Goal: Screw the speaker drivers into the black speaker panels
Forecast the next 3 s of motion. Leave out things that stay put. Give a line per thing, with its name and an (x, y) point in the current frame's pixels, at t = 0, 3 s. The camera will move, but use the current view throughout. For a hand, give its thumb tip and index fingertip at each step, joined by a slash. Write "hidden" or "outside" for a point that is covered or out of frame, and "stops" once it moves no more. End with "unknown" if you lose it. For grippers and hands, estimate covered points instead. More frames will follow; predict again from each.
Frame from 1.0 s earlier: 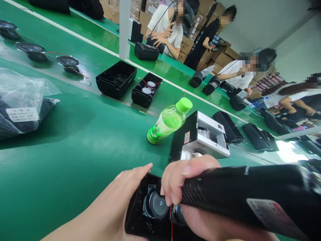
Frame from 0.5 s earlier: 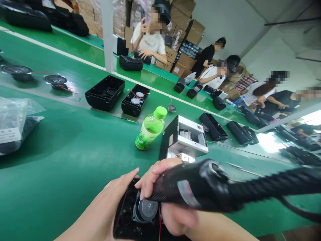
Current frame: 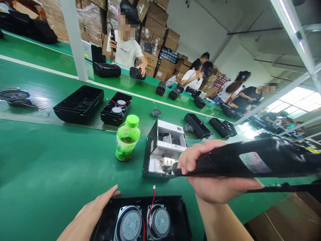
black electric screwdriver: (241, 161) (201, 209)

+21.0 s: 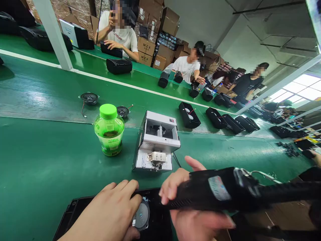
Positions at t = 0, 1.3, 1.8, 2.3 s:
black electric screwdriver: (206, 191) (233, 238) (217, 240) hidden
black speaker panel with drivers: (120, 218) (116, 224) (118, 226) (118, 227)
right hand: (244, 238)/(191, 161) (208, 221)/(197, 217) (201, 221)/outside unknown

